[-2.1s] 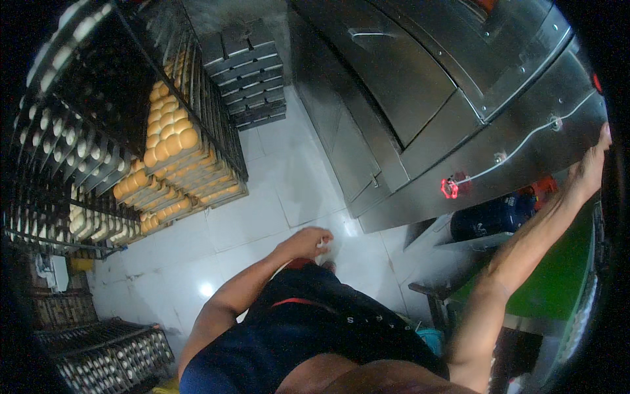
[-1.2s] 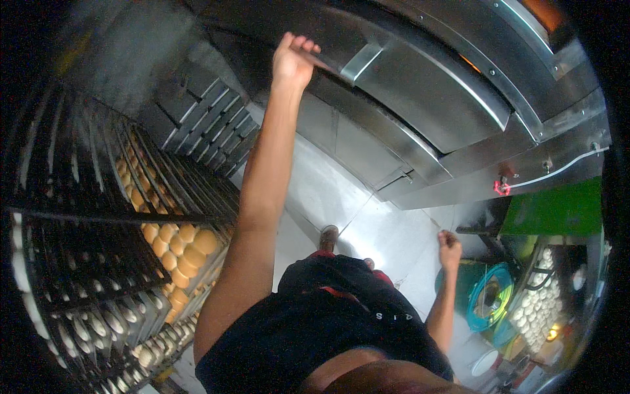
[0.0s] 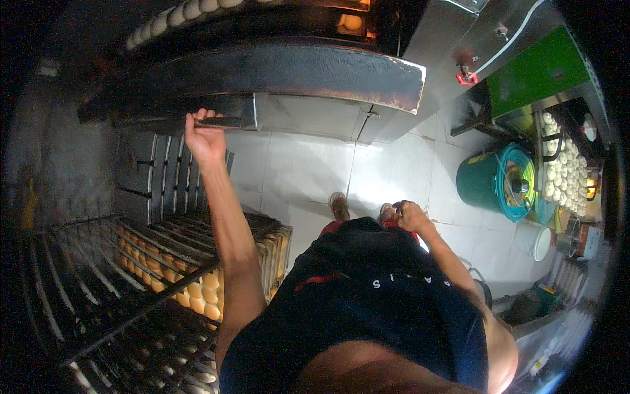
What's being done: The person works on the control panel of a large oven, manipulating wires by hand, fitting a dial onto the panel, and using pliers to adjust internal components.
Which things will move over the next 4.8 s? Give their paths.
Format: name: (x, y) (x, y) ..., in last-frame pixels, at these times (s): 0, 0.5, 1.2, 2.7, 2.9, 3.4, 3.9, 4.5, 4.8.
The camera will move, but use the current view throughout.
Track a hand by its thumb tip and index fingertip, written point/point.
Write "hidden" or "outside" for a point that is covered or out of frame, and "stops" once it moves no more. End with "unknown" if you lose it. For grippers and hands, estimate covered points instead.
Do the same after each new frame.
steel oven hatch door with handle: (271, 79) (272, 75) (254, 26) (352, 19) stops
left hand: (187, 116)/(194, 119) (180, 116)/(189, 120) (168, 54)/(177, 56) unknown
right hand: (398, 219)/(395, 210) (396, 234)/(396, 229) (418, 165)/(419, 154) unknown

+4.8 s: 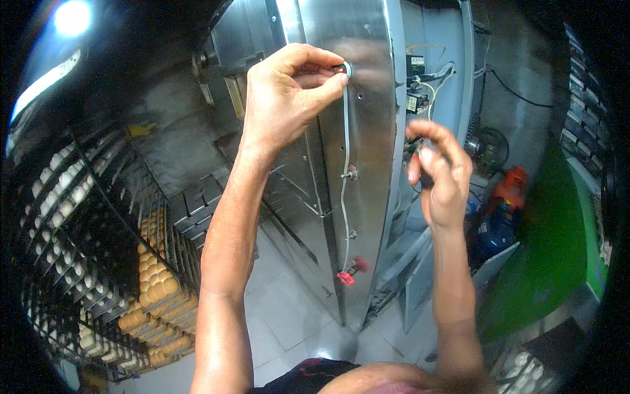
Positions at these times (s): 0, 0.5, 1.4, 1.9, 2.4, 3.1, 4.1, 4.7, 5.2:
red and green push-button switch cap: (427, 163) (410, 126) (433, 89) (484, 77) (507, 83) (509, 84) (422, 132) (395, 149) (415, 144)
left hand: (344, 78)/(338, 61) (340, 78)/(336, 62) (333, 79)/(340, 64) (361, 76)/(361, 61) (365, 75)/(362, 60) (364, 77)/(359, 62) (336, 86)/(333, 76) (325, 73)/(325, 65) (333, 79)/(333, 60)
right hand: (423, 145)/(413, 126) (406, 92)/(387, 69) (385, 92)/(396, 63) (390, 80)/(441, 60) (395, 80)/(448, 59) (389, 80)/(448, 64) (386, 128)/(412, 69) (382, 135)/(406, 78) (405, 126)/(420, 89)

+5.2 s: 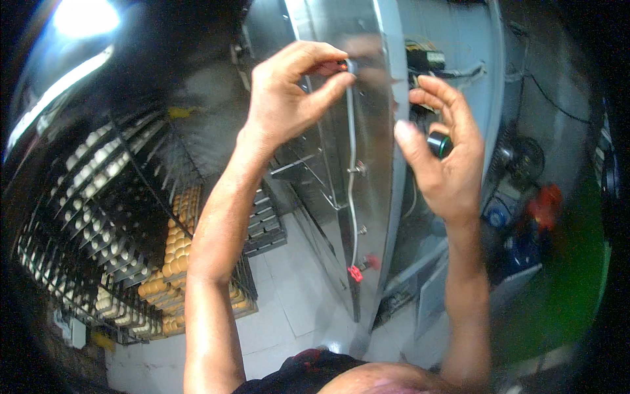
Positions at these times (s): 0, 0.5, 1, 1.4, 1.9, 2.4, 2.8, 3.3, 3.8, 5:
red and green push-button switch cap: (439, 145) (454, 177) (423, 119) (418, 129) (419, 121) (417, 121) (424, 106) (424, 105) (426, 105) (420, 128)
left hand: (341, 76)/(340, 57) (347, 98)/(336, 69) (349, 74)/(340, 54) (339, 78)/(328, 58) (337, 78)/(330, 61) (337, 77)/(332, 64) (336, 82)/(332, 62) (332, 80)/(335, 59) (334, 77)/(337, 59) (348, 96)/(331, 70)
right hand: (405, 124)/(425, 85) (470, 134)/(460, 129) (424, 61)/(393, 68) (416, 71)/(380, 86) (413, 84)/(375, 81) (405, 102)/(376, 78) (394, 110)/(372, 77) (387, 111)/(377, 81) (389, 111)/(377, 80) (394, 108)/(388, 80)

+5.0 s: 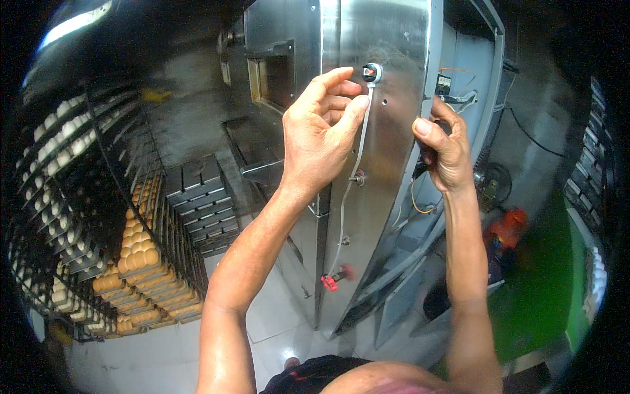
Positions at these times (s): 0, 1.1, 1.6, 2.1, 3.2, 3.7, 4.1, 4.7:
red and green push-button switch cap: (431, 148) (348, 386) outside hidden hidden (388, 259) (374, 144) hidden
pliers with gray and yellow handles: hidden hidden hidden hidden hidden (514, 278) (457, 87) (454, 73)
left hand: (364, 103)/(349, 73) (341, 389)/(364, 380) outside outside outside (426, 266)/(434, 224) (401, 131)/(377, 83) (415, 156)/(392, 90)
right hand: (413, 124)/(405, 95) (384, 378)/(365, 361) outside outside unknown

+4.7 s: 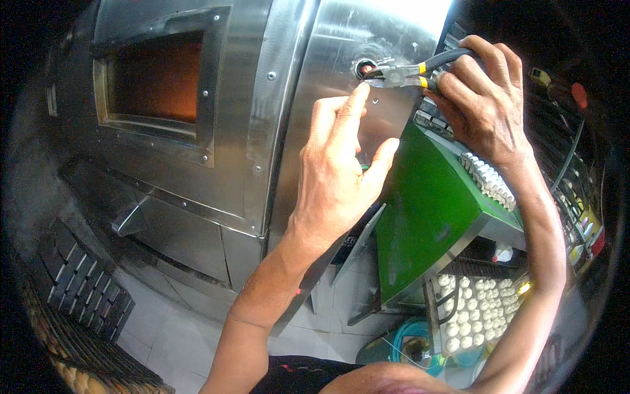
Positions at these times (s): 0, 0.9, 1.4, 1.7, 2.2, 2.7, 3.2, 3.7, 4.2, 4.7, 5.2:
red and green push-button switch cap: hidden hidden (359, 164) (349, 145) (342, 104) (350, 103) (351, 104) (352, 101) (350, 101) (360, 102) (356, 100)
pliers with gray and yellow handles: (418, 75) (411, 87) (410, 84) (425, 90) (410, 95) (405, 103) (402, 105) (405, 104) (404, 104) (411, 102) (434, 105)
right hand: (435, 95)/(447, 86) (431, 113)/(440, 108) (429, 108)/(439, 100) (432, 117)/(449, 114) (410, 124)/(427, 120) (394, 133)/(411, 127) (389, 133)/(407, 131) (394, 134)/(411, 133) (395, 133)/(413, 136) (433, 132)/(434, 104) (444, 131)/(448, 99)

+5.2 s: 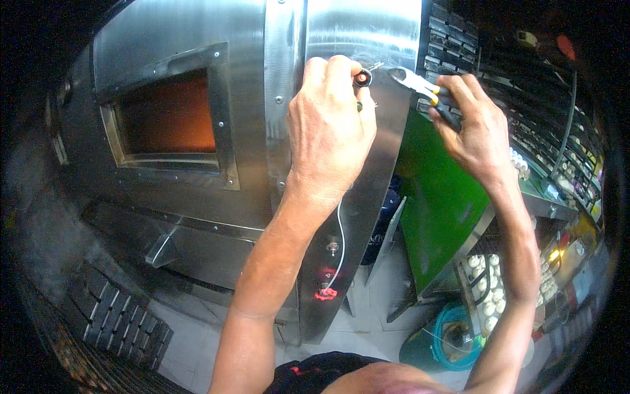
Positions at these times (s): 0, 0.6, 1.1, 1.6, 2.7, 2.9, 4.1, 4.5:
red and green push-button switch cap: (358, 104) (344, 114) (345, 108) (344, 105) (347, 105) (347, 102) (329, 67) (326, 58)
pliers with gray and yellow handles: (431, 94) (423, 119) (406, 82) (406, 80) (407, 79) (407, 78) (406, 115) (393, 113)
left hand: (359, 89)/(354, 75) (354, 94)/(353, 69) (354, 95)/(353, 70) (354, 94)/(355, 69) (356, 91)/(357, 67) (357, 92)/(358, 69) (336, 44)/(363, 68) (325, 47)/(351, 74)
right hand: (446, 116)/(443, 85) (427, 142)/(449, 150) (423, 109)/(442, 97) (423, 104)/(444, 91) (444, 82)/(428, 59) (440, 89)/(428, 64) (397, 147)/(418, 152) (384, 146)/(401, 152)

